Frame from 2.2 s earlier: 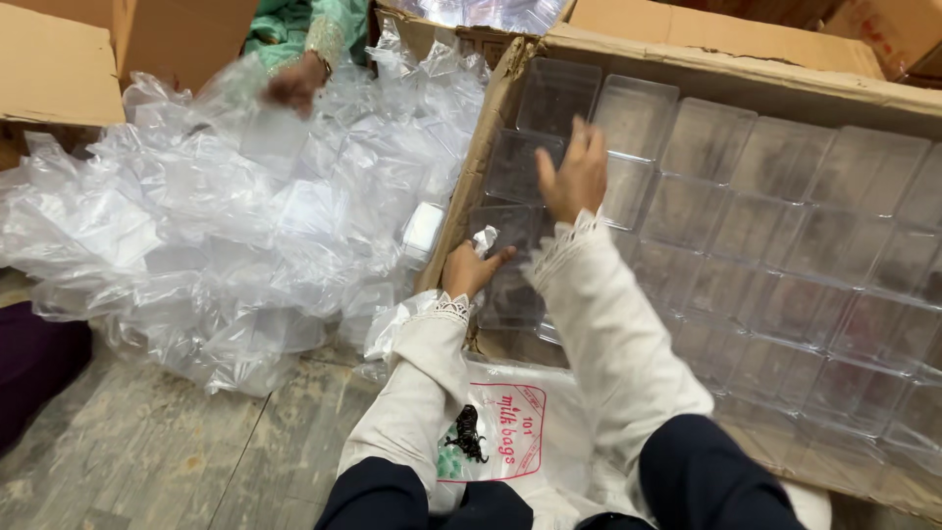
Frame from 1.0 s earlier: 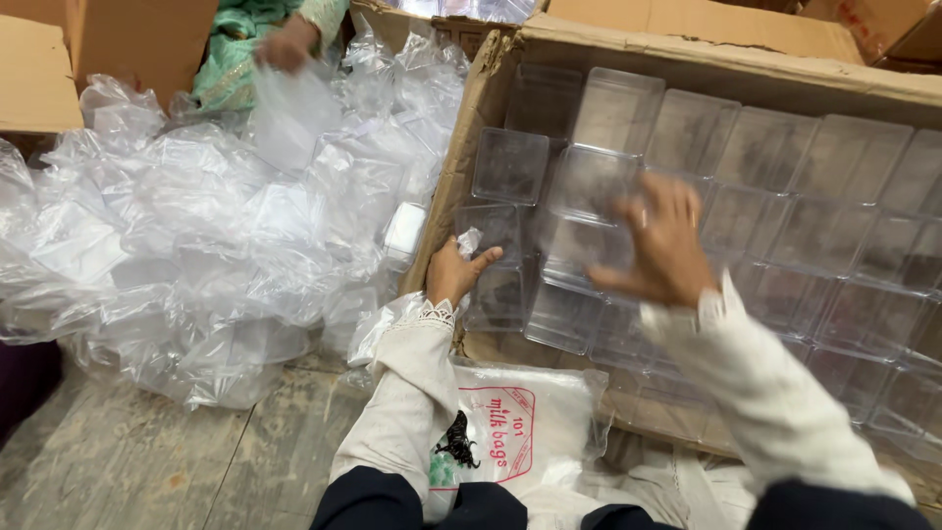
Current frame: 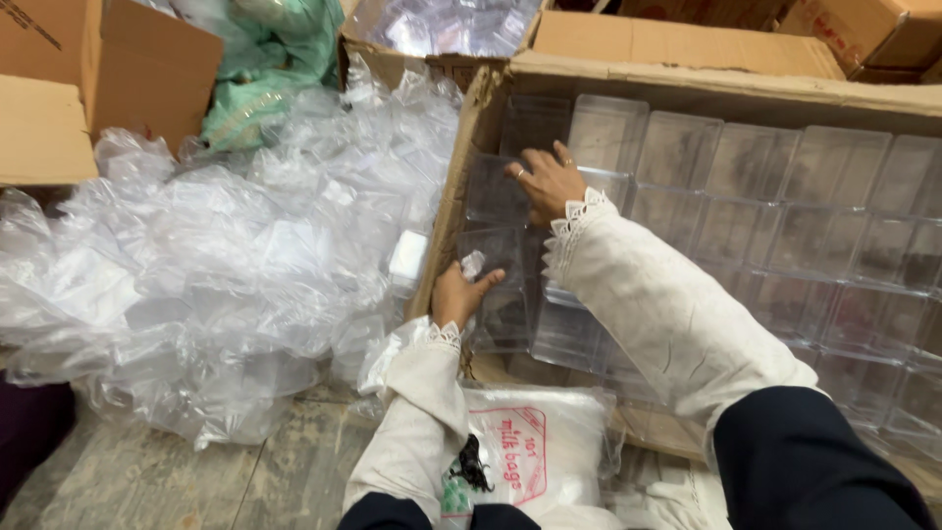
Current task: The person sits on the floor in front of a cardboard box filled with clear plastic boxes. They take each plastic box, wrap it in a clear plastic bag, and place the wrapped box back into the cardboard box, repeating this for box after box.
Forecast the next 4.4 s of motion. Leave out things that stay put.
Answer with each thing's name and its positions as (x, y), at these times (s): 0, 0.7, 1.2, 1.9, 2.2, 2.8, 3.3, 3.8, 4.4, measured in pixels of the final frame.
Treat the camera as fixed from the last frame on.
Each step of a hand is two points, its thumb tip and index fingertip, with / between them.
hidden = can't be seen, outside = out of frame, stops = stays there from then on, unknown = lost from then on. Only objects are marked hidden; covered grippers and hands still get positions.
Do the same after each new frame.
clear plastic box: (500, 191) (574, 185) (813, 394) (876, 414) stops
clear plastic box: (490, 256) (488, 251) (510, 248) (511, 254) (507, 235) (573, 350) (582, 351) (585, 349) (621, 355)
clear plastic box: (497, 319) (497, 319) (497, 319) (500, 315) (501, 314) (935, 453) (894, 432) (791, 415) (798, 396)
bunch of clear plastic bags: (397, 350) (385, 353) (413, 309) (393, 284) (407, 310) (442, 378) (454, 373) (460, 356) (480, 370)
left hand: (504, 275)/(472, 269) (499, 271)/(457, 254) (509, 264)/(461, 235) (533, 250)/(492, 232) (514, 228)/(456, 194) (583, 334)/(540, 298) (588, 348)/(549, 312) (586, 355)/(554, 323) (619, 355)/(577, 327)
right hand: (533, 218)/(505, 169) (575, 246)/(592, 179) (762, 428)/(830, 380) (484, 351)/(463, 310) (477, 363)/(459, 311) (859, 445)/outside (815, 420)/outside (722, 419)/(819, 398) (743, 381)/(827, 368)

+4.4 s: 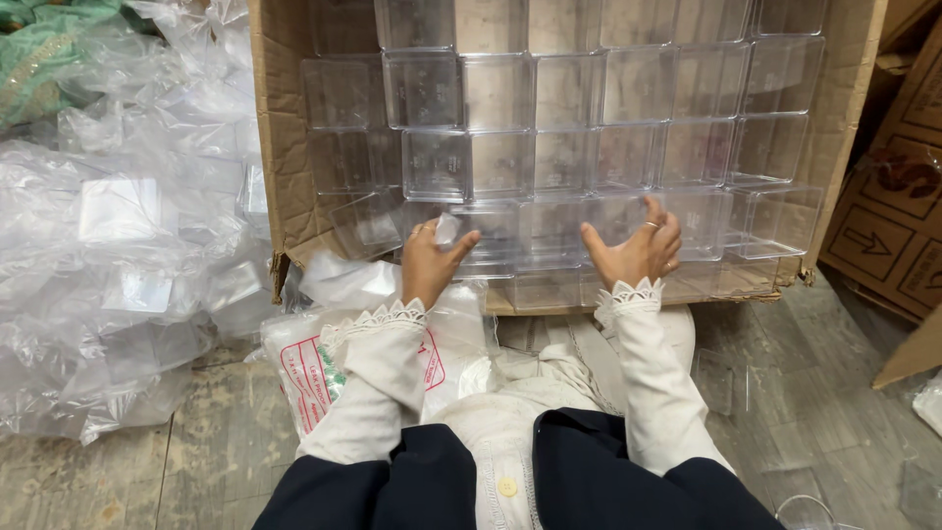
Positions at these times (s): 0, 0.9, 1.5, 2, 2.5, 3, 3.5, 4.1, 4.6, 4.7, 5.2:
clear plastic box: (483, 236) (485, 266) (485, 266) (485, 266) (485, 266) (485, 266) (485, 266) (386, 352) (350, 372) (368, 384) (115, 185)
printed pack of milk bags: (412, 353) (394, 362) (462, 360) (437, 363) stops
bunch of clear plastic bags: (353, 283) (215, 448) (360, 373) (374, 363) (453, 296) (465, 326) (404, 339) (319, 334) (282, 340) (267, 328) (202, 281)
clear plastic bag: hidden hidden hidden (473, 321) (499, 310) (493, 347) (477, 339) (384, 375) (354, 375) (371, 383) (120, 188)
left hand: (477, 234)/(443, 222) (333, 330)/(309, 321) (464, 350)/(462, 327) (451, 283)/(470, 268) (493, 287)/(484, 287) (481, 312)/(496, 320) (427, 297)/(433, 292) (341, 346)/(359, 332) (345, 346)/(351, 341) (367, 363)/(373, 354) (94, 180)/(119, 200)
right hand: (589, 231)/(650, 199) (460, 361)/(468, 335) (523, 369)/(527, 362) (490, 322)/(492, 301) (521, 278)/(516, 273) (533, 293)/(529, 308) (535, 290)/(537, 291) (436, 314)/(428, 333) (406, 283)/(401, 303) (396, 264)/(399, 290) (417, 291)/(418, 288)

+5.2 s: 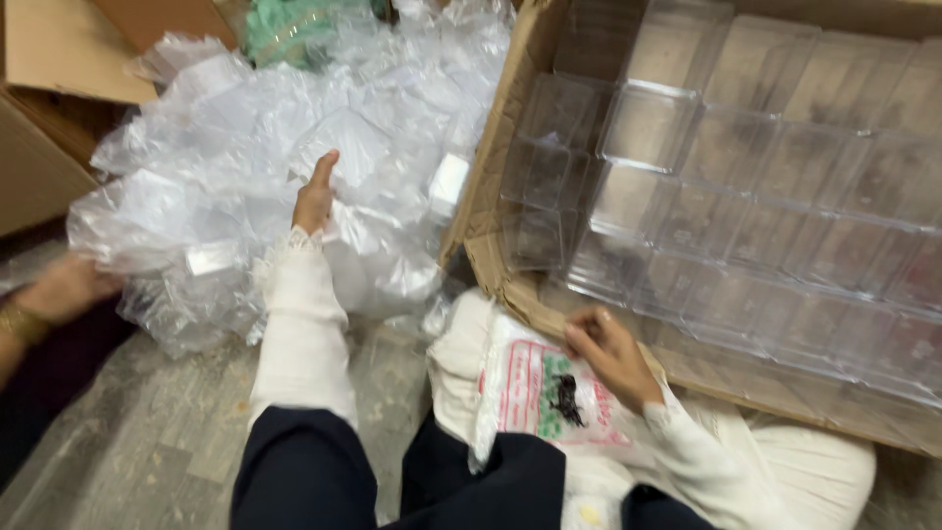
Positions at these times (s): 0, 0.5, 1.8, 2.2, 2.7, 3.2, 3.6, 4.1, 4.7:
clear plastic box: hidden hidden (763, 327) (763, 327) (732, 316) (488, 361) (463, 396) (487, 248) (460, 53)
bunch of clear plastic bags: (375, 250) (498, 315) (602, 417) (579, 478) (616, 345) (363, 430) (327, 454) (373, 364) (400, 201)
clear plastic bag: hidden hidden (660, 412) (660, 469) (700, 312) (471, 380) (466, 388) (470, 258) (460, 53)
left hand: (336, 145)/(338, 163) (474, 255)/(493, 237) (655, 382)/(645, 387) (598, 418)/(596, 438) (689, 273)/(682, 273) (460, 354)/(462, 345) (460, 352)/(465, 340) (443, 220)/(446, 221) (448, 120)/(467, 90)
right hand: (573, 331)/(571, 327) (527, 338)/(544, 271) (690, 387)/(684, 379) (713, 424)/(700, 428) (778, 289)/(780, 290) (524, 335)/(514, 349) (540, 314)/(522, 326) (610, 262)/(599, 268) (646, 326)/(646, 321)

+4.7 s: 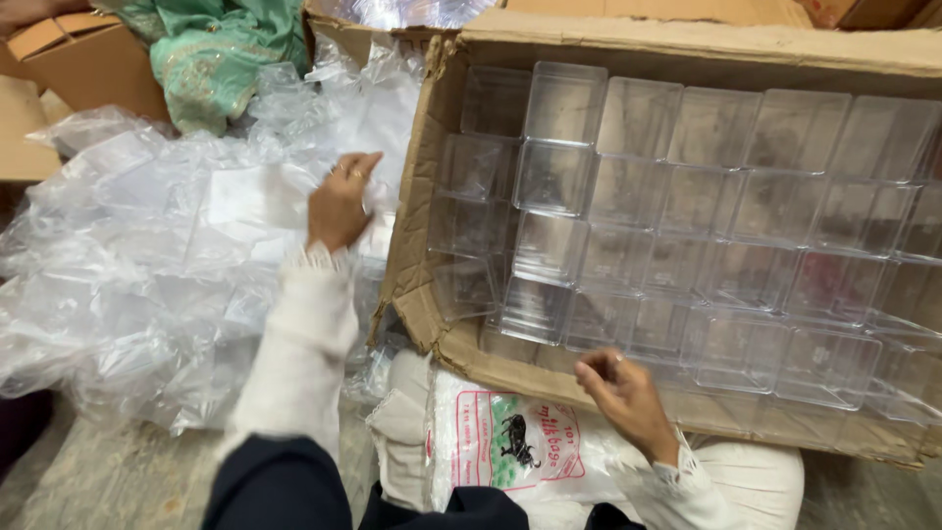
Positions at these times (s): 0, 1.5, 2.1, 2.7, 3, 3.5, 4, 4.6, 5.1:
clear plastic box: (751, 368) (751, 368) (751, 368) (718, 338) (663, 332) (413, 416) (363, 288) hidden hidden
bunch of clear plastic bags: (324, 272) (568, 440) (543, 498) (646, 406) (609, 435) (420, 463) (447, 450) (412, 385) (505, 375)
clear plastic bag: hidden (599, 454) (639, 520) (712, 283) (670, 297) (412, 414) (367, 299) hidden hidden
left hand: (365, 188)/(379, 158) (591, 411)/(584, 422) (575, 519)/(568, 515) (670, 322)/(672, 331) (597, 312)/(601, 309) (379, 410)/(388, 395) (397, 381)/(408, 379) (371, 347)/(352, 326) (479, 349)/(490, 337)
right hand: (580, 368)/(580, 362) (635, 420)/(626, 422) (740, 525)/(726, 492) (763, 341)/(770, 320) (726, 320)/(715, 328) (463, 399)/(466, 417) (386, 318)/(384, 299) (339, 298)/(351, 239) (521, 433)/(538, 409)

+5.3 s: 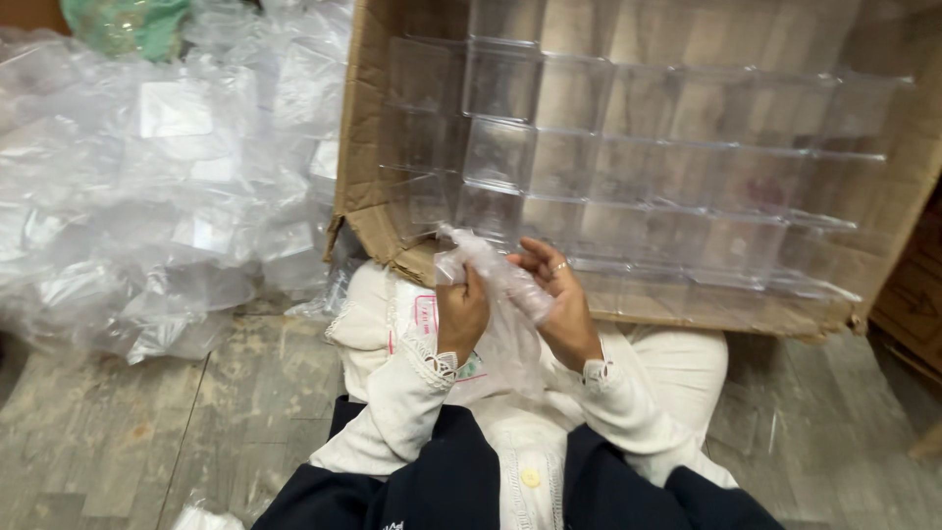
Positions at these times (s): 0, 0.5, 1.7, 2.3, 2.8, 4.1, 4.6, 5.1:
clear plastic box: (742, 251) (742, 251) (742, 251) (742, 251) (720, 255) (398, 360) outside hidden
bunch of clear plastic bags: (497, 302) (515, 326) (528, 325) (527, 379) (613, 324) hidden hidden hidden
clear plastic bag: hidden hidden (564, 328) (646, 403) (690, 225) (402, 350) outside hidden
left hand: (473, 265)/(481, 276) (531, 276)/(533, 263) (556, 305)/(554, 290) (542, 339)/(557, 358) (635, 270)/(626, 276) (365, 268)/(375, 271) outside (254, 80)/(243, 99)
right hand: (508, 295)/(524, 249) (549, 285)/(541, 282) (593, 302)/(586, 302) (754, 408)/(740, 389) (777, 235)/(765, 245) (431, 228)/(427, 236) (552, 244)/(551, 240) (648, 275)/(655, 269)

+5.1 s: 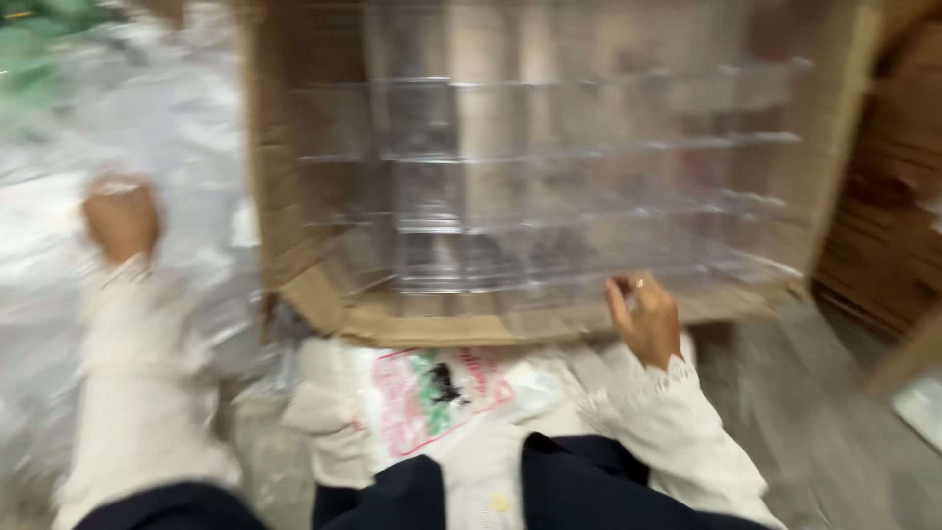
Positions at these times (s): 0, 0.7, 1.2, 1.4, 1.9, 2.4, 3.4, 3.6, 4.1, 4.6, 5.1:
clear plastic box: hidden (572, 257) hidden hidden hidden hidden (542, 254) (439, 346) (378, 403) (387, 403) outside
bunch of clear plastic bags: hidden (420, 316) (444, 316) (452, 330) (497, 356) (489, 362) (562, 333) hidden hidden hidden hidden
clear plastic bag: hidden hidden (493, 325) (498, 334) (527, 345) (522, 342) (551, 233) (457, 309) (380, 376) (388, 397) outside
left hand: (144, 161)/(136, 183) (434, 280)/(456, 279) (470, 285)/(486, 281) (488, 313)/(481, 323) (501, 319)/(513, 328) (500, 319)/(502, 332) (481, 238)/(490, 248) (370, 312)/(380, 322) (331, 369)/(346, 366) (294, 361)/(299, 377) outside
right hand: (612, 290)/(618, 282) (550, 273)/(605, 228) (509, 308)/(503, 305) (532, 312)/(525, 311) (566, 304)/(552, 318) (568, 319)/(558, 332) (576, 241)/(567, 236) (458, 331)/(447, 328) (406, 363)/(403, 373) (381, 272)/(380, 293) (510, 265)/(510, 280)

